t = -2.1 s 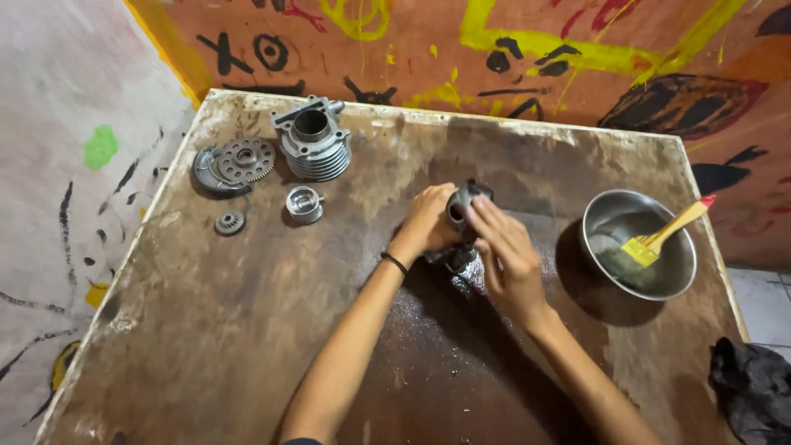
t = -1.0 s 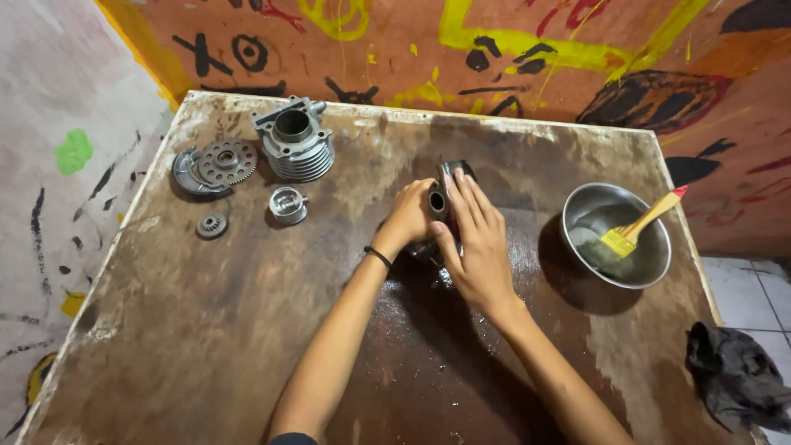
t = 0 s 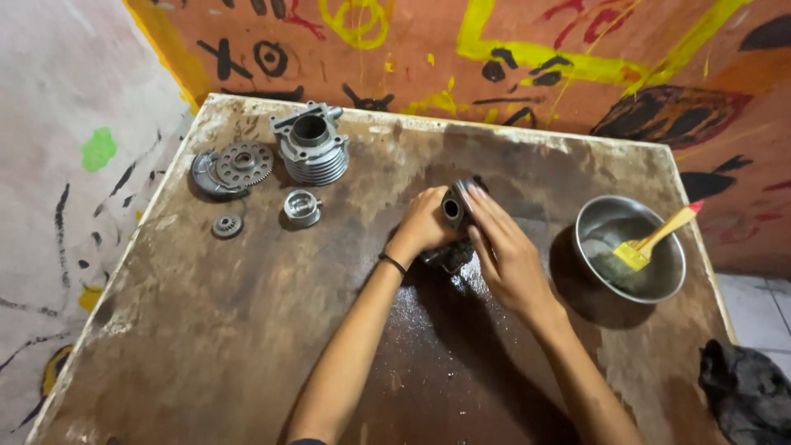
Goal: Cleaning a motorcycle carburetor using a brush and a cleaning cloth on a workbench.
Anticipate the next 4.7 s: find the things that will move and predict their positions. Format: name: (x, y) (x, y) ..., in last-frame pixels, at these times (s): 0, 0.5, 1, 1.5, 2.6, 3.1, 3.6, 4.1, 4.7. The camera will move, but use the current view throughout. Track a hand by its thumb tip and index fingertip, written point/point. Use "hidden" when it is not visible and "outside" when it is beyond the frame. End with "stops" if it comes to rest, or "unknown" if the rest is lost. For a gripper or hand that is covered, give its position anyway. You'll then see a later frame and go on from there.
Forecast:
right hand: (472, 230)/(467, 195) (466, 219)/(459, 182) (467, 222)/(461, 186) (472, 229)/(466, 192) (467, 222)/(462, 184) (469, 227)/(465, 190) (469, 238)/(467, 200) (470, 250)/(467, 207) (471, 246)/(469, 205)

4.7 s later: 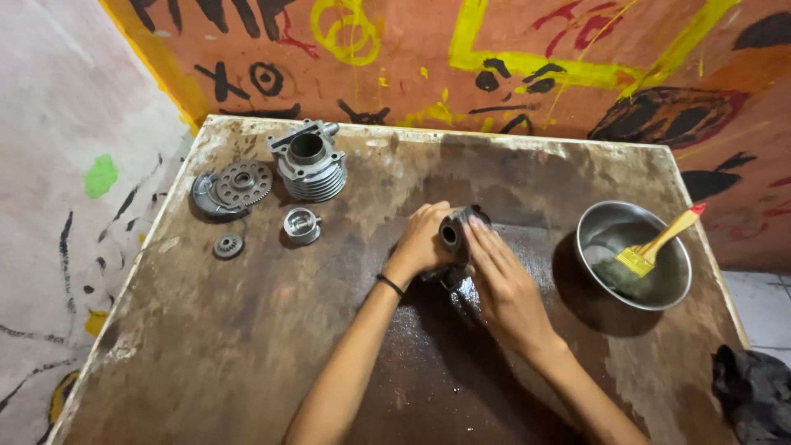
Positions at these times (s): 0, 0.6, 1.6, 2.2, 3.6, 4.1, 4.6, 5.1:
small dark cleaning cloth: (476, 216) (457, 191) (464, 202) (467, 207) (471, 207) (472, 212) (475, 212) (469, 199)
right hand: (471, 266)/(466, 226) (454, 233)/(448, 197) (446, 263)/(460, 203) (437, 289)/(460, 216) (473, 257)/(467, 220) (464, 260)/(461, 220) (467, 258)/(468, 218) (446, 263)/(462, 204)

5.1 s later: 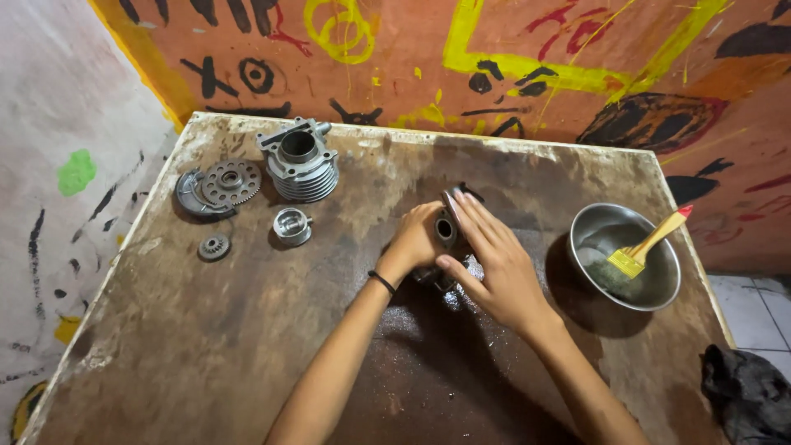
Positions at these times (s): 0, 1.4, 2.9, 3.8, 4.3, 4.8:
small dark cleaning cloth: (462, 195) (454, 185) (456, 201) (436, 214) (447, 208) (441, 213)
left hand: (462, 233)/(455, 209) (455, 232)/(447, 213) (460, 238)/(452, 223) (462, 254)/(455, 218) (471, 252)/(460, 218) (463, 247)/(458, 220)
right hand: (440, 261)/(456, 200) (427, 248)/(446, 187) (439, 260)/(455, 201) (448, 231)/(440, 213) (462, 232)/(449, 212) (445, 258)/(441, 231)

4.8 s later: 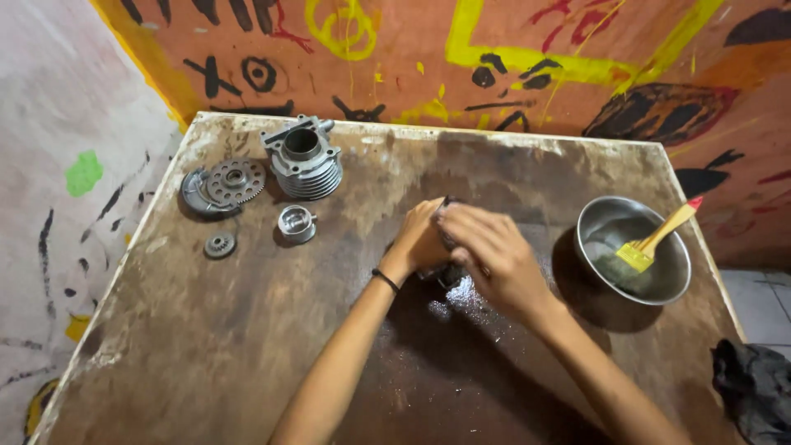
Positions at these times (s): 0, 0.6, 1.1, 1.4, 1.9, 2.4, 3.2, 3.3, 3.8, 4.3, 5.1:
metal carburetor with dark intake pipe: (447, 262) (459, 262) (446, 281) (447, 277) (438, 282) (443, 283) (448, 286) (449, 279) (453, 279) (454, 275) (458, 274)
small dark cleaning cloth: (447, 205) (471, 195) (476, 210) (472, 198) (457, 198) (473, 204) (470, 210) (475, 211) (485, 199) (489, 217) (483, 201)
left hand: (470, 240)/(465, 213) (472, 240)/(464, 218) (471, 262)/(452, 242) (464, 248)/(459, 234) (459, 247)/(464, 225) (462, 248)/(458, 231) (469, 248)/(460, 238) (470, 246)/(459, 240) (469, 257)/(462, 240) (464, 249)/(462, 236) (471, 255)/(459, 237)
right hand: (451, 250)/(447, 223) (468, 244)/(459, 210) (469, 260)/(463, 224) (451, 270)/(457, 208) (428, 281)/(445, 205) (441, 277)/(457, 208) (446, 287)/(453, 218) (453, 280)/(461, 219) (456, 263)/(476, 197) (466, 276)/(480, 217) (465, 252)/(480, 195)

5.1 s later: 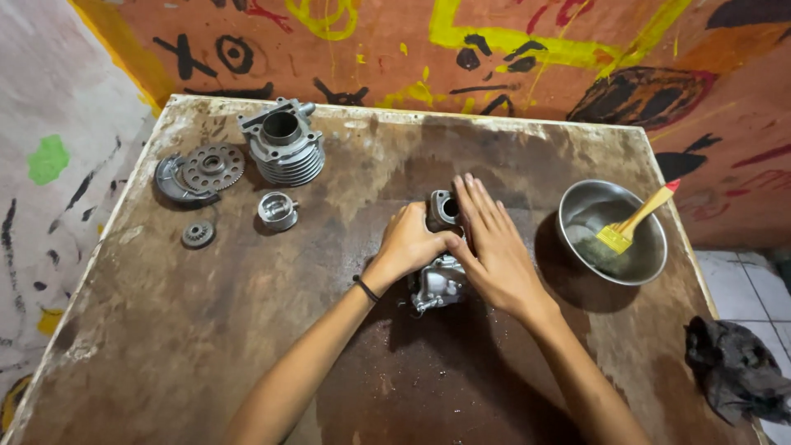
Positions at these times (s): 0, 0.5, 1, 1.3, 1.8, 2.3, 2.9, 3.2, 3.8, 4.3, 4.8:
metal carburetor with dark intake pipe: (441, 260) (437, 258) (440, 257) (442, 264) (442, 265) (443, 260) (443, 262) (441, 260) (436, 264) (450, 253) (460, 258)
small dark cleaning cloth: (463, 185) (463, 188) (469, 178) (467, 173) (457, 184) (473, 209) (476, 196) (469, 195) (461, 197) (466, 182) (467, 198)
left hand: (453, 240)/(441, 222) (448, 232)/(440, 222) (451, 231)/(441, 221) (463, 236)/(446, 227) (468, 239)/(450, 219) (458, 236)/(449, 223) (454, 238)/(450, 225) (456, 233)/(448, 224) (454, 247)/(454, 234) (459, 238)/(468, 202) (463, 234)/(463, 194)
right hand: (447, 237)/(461, 180) (455, 233)/(446, 194) (459, 224)/(452, 188) (461, 216)/(454, 178) (452, 238)/(439, 202) (471, 259)/(455, 224) (472, 241)/(465, 203) (462, 244)/(455, 204) (481, 241)/(461, 200) (470, 227)/(455, 191) (478, 236)/(464, 200)

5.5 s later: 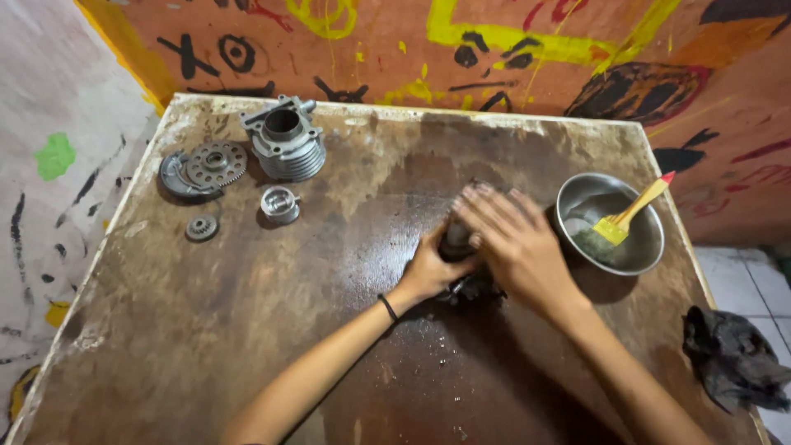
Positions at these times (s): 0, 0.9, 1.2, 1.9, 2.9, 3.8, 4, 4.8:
small dark cleaning cloth: (473, 192) (458, 206) (478, 187) (470, 191) (463, 182) (476, 182) (480, 190) (464, 199)
left hand: (478, 259)/(471, 220) (471, 264)/(469, 242) (476, 264)/(468, 223) (476, 262)/(473, 233) (469, 261)/(466, 221) (469, 260)/(467, 222) stops
right hand: (478, 241)/(460, 202) (455, 259)/(440, 223) (476, 229)/(463, 195) (470, 237)/(459, 200) (439, 249)/(445, 189) (448, 253)/(458, 192) (449, 265)/(457, 202) (446, 272)/(446, 211)

